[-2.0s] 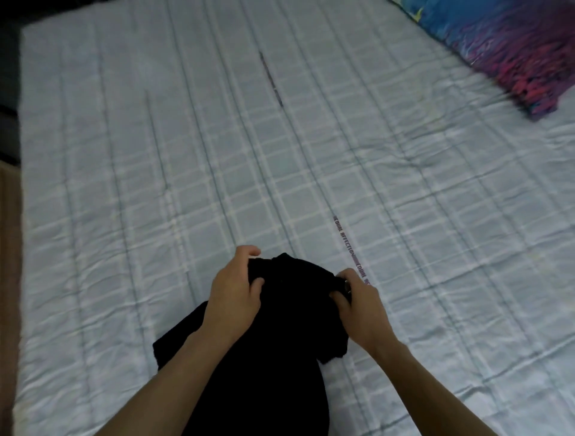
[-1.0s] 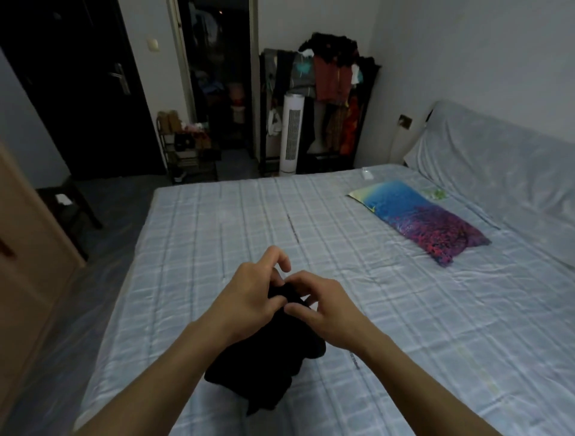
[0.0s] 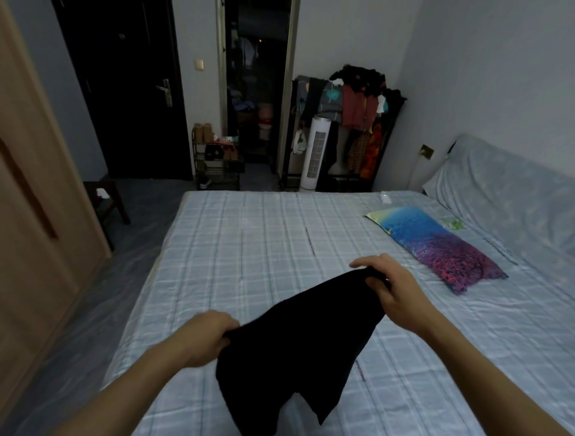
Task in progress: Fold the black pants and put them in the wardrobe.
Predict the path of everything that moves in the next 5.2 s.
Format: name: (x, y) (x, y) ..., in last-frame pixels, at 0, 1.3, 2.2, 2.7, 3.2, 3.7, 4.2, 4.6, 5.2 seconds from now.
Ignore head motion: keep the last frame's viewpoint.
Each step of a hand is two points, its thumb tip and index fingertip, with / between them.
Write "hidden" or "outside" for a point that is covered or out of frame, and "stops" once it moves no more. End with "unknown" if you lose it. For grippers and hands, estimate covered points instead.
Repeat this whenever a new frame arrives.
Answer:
black pants: (296, 342) (293, 421) outside outside outside (339, 316) (356, 309) (354, 314) (386, 296)
left hand: (228, 337)/(234, 339) (195, 406)/(212, 378) (335, 335)/(388, 298) unknown
right hand: (373, 282)/(356, 268) (409, 399)/(395, 385) outside outside outside (424, 219)/(435, 206) (349, 210)/(356, 210) (340, 245)/(340, 225) (397, 214)/(402, 192)

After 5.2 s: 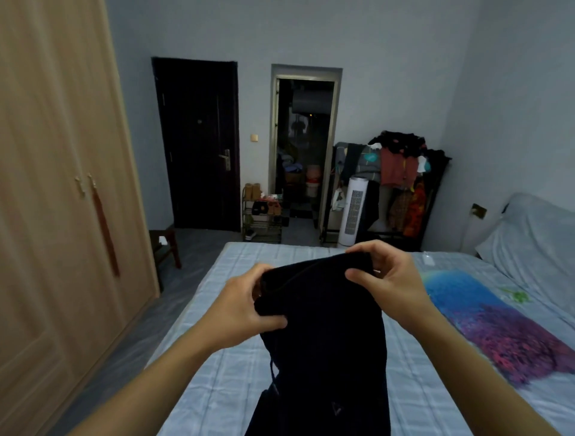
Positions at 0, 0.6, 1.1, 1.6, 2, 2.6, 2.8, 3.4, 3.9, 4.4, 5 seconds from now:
black pants: (325, 355) (304, 281) (306, 283) (314, 297) (310, 340) (295, 246) (313, 237) outside outside outside outside
left hand: (290, 320)/(286, 279) (296, 180)/(293, 157) (278, 179)/(268, 155) (284, 207)/(278, 183) (280, 291)/(280, 261) (285, 153)/(280, 138) (287, 148)/(277, 131) outside outside outside outside
right hand: (346, 274)/(348, 254) (368, 177)/(375, 157) (377, 171)/(374, 167) (383, 228)/(377, 202) (372, 292)/(367, 270) (357, 170)/(363, 156) (377, 162)/(386, 145) outside outside outside outside

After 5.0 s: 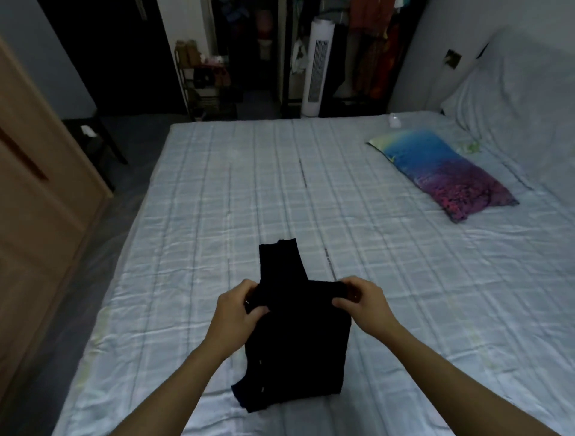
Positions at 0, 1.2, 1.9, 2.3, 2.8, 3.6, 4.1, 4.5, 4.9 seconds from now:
black pants: (295, 333) (281, 284) (282, 296) (284, 308) (282, 309) (283, 295) (280, 272) (282, 265) (280, 264)
left hand: (266, 308)/(265, 299) (279, 276)/(272, 256) (277, 279)/(273, 260) (275, 289)/(268, 272) (269, 340)/(260, 322) (265, 344)/(270, 336) (257, 269)/(257, 267) (270, 248)/(264, 234) (280, 262)/(275, 249)
right hand: (336, 302)/(336, 290) (285, 272)/(290, 255) (286, 275)/(289, 256) (291, 288)/(289, 271) (294, 337)/(295, 316) (316, 343)/(310, 335) (300, 263)/(303, 259) (291, 247)/(299, 229) (284, 261)/(286, 246)

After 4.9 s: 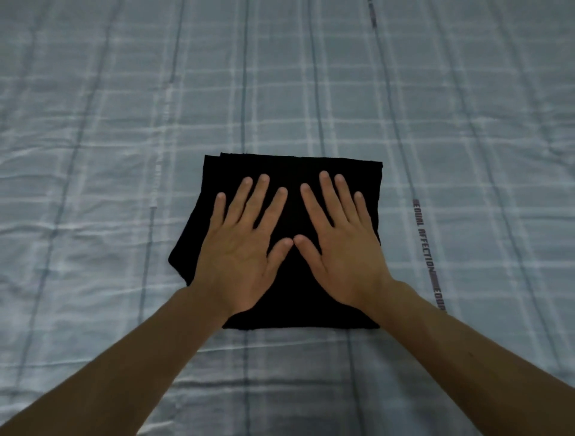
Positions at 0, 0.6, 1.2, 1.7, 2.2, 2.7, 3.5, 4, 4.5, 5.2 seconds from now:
black pants: (287, 238) (289, 226) hidden hidden hidden hidden hidden hidden hidden hidden
left hand: (287, 236)/(277, 190) (228, 324)/(253, 278) unknown
right hand: (301, 232)/(311, 187) (335, 309)/(316, 268) unknown

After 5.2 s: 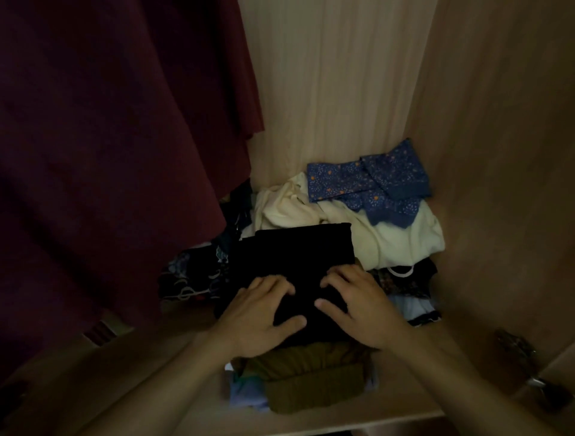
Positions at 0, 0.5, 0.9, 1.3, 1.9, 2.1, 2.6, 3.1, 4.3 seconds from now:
black pants: (295, 279) (295, 284) (296, 283) (280, 283) stops
left hand: (304, 319)/(296, 293) (299, 295)/(291, 267) (297, 296)/(290, 264) (307, 343)/(303, 308) unknown
right hand: (314, 301)/(321, 287) (309, 294)/(314, 273) (315, 298)/(322, 270) (357, 350)/(368, 307) unknown

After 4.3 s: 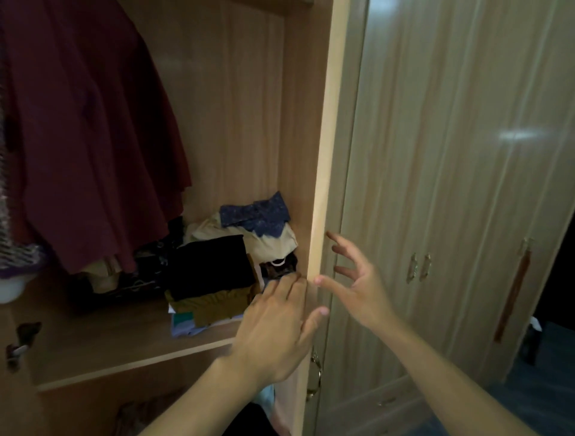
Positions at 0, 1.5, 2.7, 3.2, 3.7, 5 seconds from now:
wooden wardrobe door: (322, 207) (289, 175) (221, 246) stops
wooden wardrobe door: (13, 405) (13, 405) (13, 405) (13, 405) outside outside
left hand: (324, 306)/(311, 279) (216, 246)/(206, 224) (175, 278)/(159, 253) (5, 348)/outside outside outside
right hand: (313, 279)/(329, 230) (223, 242)/(232, 203) (188, 261)/(190, 236) (54, 326)/(60, 282) outside (34, 395)/(35, 320)

